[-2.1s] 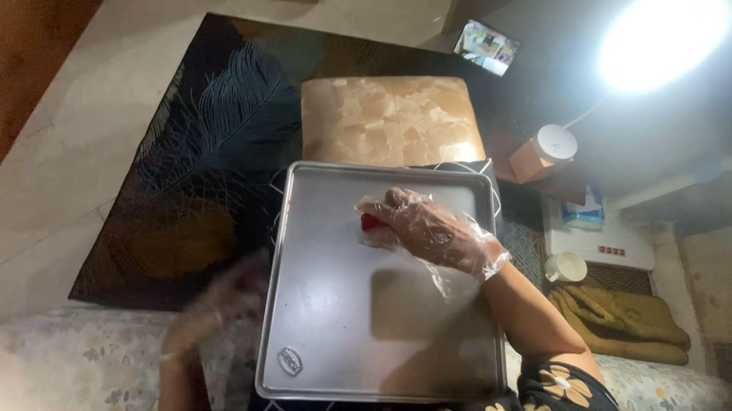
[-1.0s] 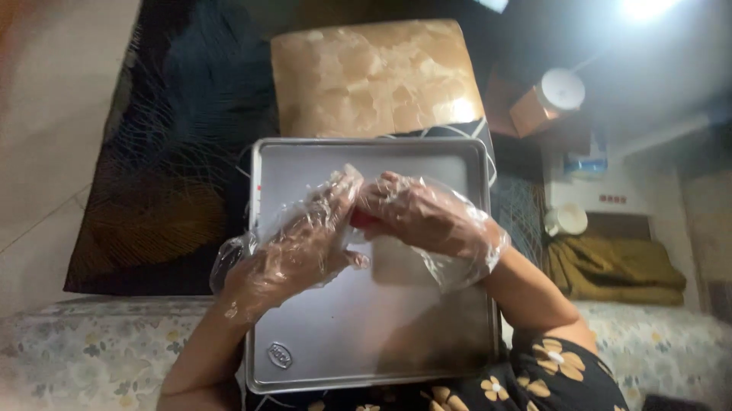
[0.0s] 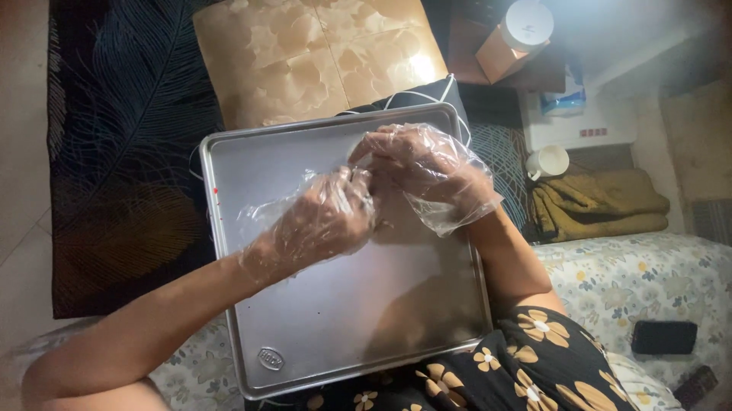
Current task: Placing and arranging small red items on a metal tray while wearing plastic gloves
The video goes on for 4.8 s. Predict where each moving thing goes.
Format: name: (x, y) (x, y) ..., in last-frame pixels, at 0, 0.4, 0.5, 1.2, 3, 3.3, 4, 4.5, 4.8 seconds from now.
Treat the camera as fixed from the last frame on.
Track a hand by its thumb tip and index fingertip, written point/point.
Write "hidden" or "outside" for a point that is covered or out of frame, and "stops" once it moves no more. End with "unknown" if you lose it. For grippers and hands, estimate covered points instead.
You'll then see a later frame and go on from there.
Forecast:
small clear plastic pouch of red paste: (374, 204) (380, 193) (378, 195) hidden hidden hidden (336, 194) stops
left hand: (364, 195)/(364, 192) (377, 195)/(374, 174) (385, 213)/(367, 185) (362, 190)/(361, 184) (319, 202)/(331, 188) (347, 206)/(343, 203) (327, 225)/(340, 198) (338, 208)/(324, 189) (350, 198)/(326, 188)
right hand: (411, 143)/(354, 163) (390, 140)/(363, 159) (383, 143)/(365, 159) (378, 171)/(359, 163) (359, 182)/(345, 170) (370, 161)/(354, 148) (351, 174)/(341, 164) (358, 172)/(347, 165) (362, 171)/(350, 164)

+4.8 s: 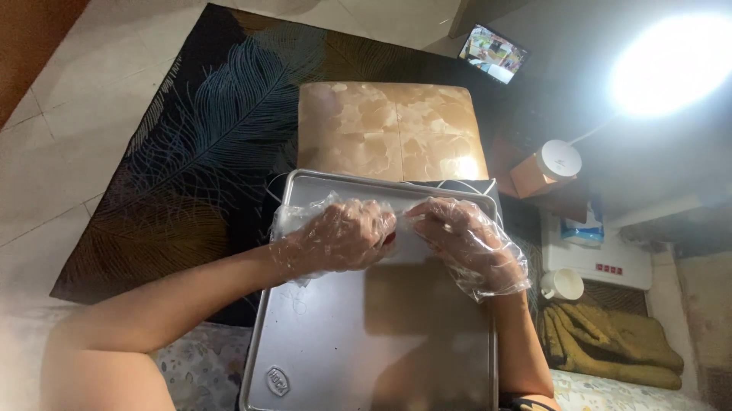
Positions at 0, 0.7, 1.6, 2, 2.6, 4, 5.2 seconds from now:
left hand: (397, 243)/(378, 230) (396, 246)/(374, 238) (403, 246)/(395, 231) (366, 235)/(368, 215) (353, 243)/(364, 212) (357, 232)/(360, 210) (395, 243)/(378, 239)
right hand: (418, 221)/(408, 214) (416, 223)/(405, 211) (417, 229)/(406, 215) (415, 222)/(402, 214) (400, 237)/(396, 210) (403, 244)/(393, 215) (413, 220)/(404, 213)

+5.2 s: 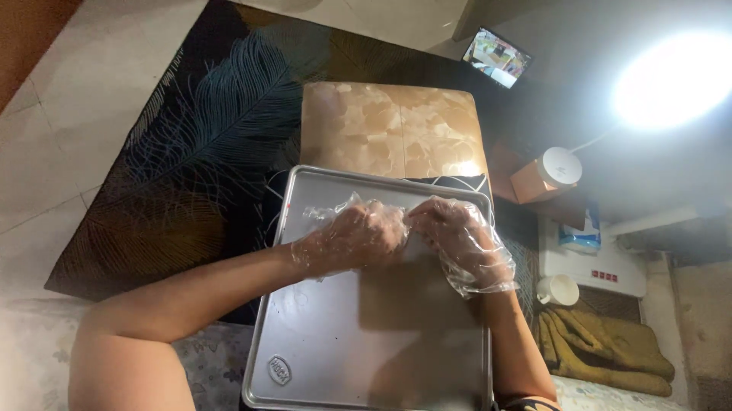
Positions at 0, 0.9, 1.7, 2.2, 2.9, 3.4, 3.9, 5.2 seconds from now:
small clear plastic pouch of red paste: hidden hidden (392, 229) (394, 233) (397, 237) (405, 238) (413, 238) (413, 242)
left hand: (399, 247)/(382, 243) (411, 265)/(400, 242) (407, 252)/(404, 244) (418, 242)/(401, 239) (409, 275)/(396, 236) (420, 242)/(405, 240) (417, 260)/(416, 251) (412, 263)/(401, 256)

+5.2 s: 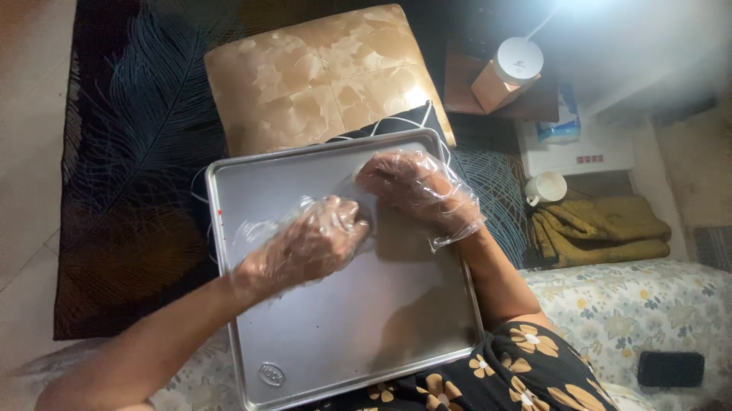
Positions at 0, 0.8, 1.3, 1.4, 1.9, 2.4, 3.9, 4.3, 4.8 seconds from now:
small clear plastic pouch of red paste: (359, 212) (372, 220) (355, 239) (345, 234) (360, 225) (355, 224) hidden hidden (318, 210)
left hand: (365, 234)/(353, 229) (374, 262)/(359, 223) (374, 246)/(334, 236) (366, 237)/(321, 235) (343, 215)/(334, 227) (351, 245)/(357, 218) (360, 222)/(370, 197) (354, 220)/(352, 215) (309, 242)/(342, 224)
right hand: (362, 179)/(359, 179) (367, 182)/(359, 178) (363, 180)/(355, 177) (362, 181)/(354, 178) (363, 177)/(354, 180) (367, 178)/(352, 178) (363, 173)/(346, 167) (358, 187)/(342, 181) (363, 183)/(351, 187)

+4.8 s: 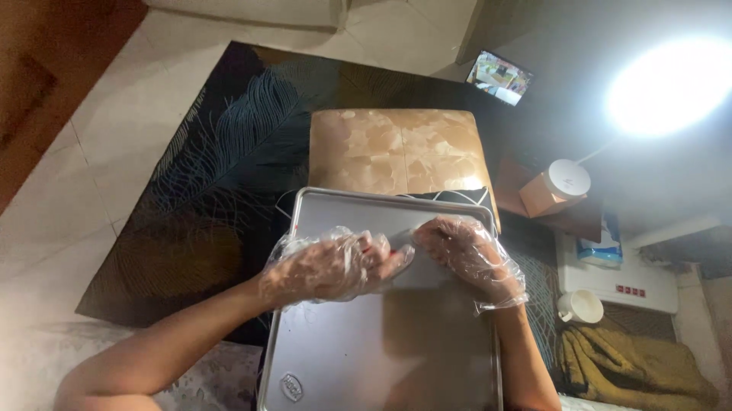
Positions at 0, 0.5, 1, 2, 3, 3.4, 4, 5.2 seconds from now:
small clear plastic pouch of red paste: (383, 244) (390, 252) (397, 260) (402, 258) (404, 253) (393, 264) (416, 258) (427, 249)
left hand: (369, 268)/(401, 261) (396, 263)/(417, 241) (403, 289)/(398, 243) (382, 292)/(396, 269) (396, 259)/(379, 262) (392, 280)/(382, 258) (421, 277)/(412, 262) (426, 261)/(415, 236)
right hand: (425, 233)/(414, 234) (430, 235)/(420, 235) (427, 229)/(418, 230) (421, 232)/(413, 229) (414, 248)/(406, 233) (392, 271)/(388, 240) (417, 240)/(411, 233) (432, 233)/(426, 229)

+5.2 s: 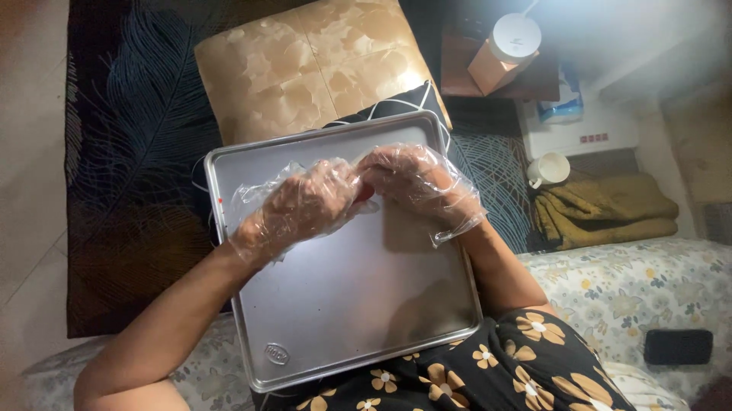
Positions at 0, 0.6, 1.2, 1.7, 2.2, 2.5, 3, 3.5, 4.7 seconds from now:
small clear plastic pouch of red paste: (363, 193) (348, 201) hidden hidden (337, 210) (337, 212) (337, 215) (338, 218) (348, 212)
left hand: (367, 204)/(346, 182) (354, 218)/(354, 207) (362, 194)/(348, 210) (346, 212)/(343, 212) (340, 237)/(341, 221) (337, 213)/(341, 211) (345, 222)/(336, 221) (329, 232)/(320, 217) (355, 231)/(328, 224)
right hand: (360, 175)/(354, 172) (359, 177)/(351, 175) (360, 177)/(355, 170) (352, 183)/(345, 180) (357, 184)/(348, 180) (353, 187)/(346, 184) (355, 189)/(346, 183) (355, 189)/(348, 190) (356, 187)/(345, 179)

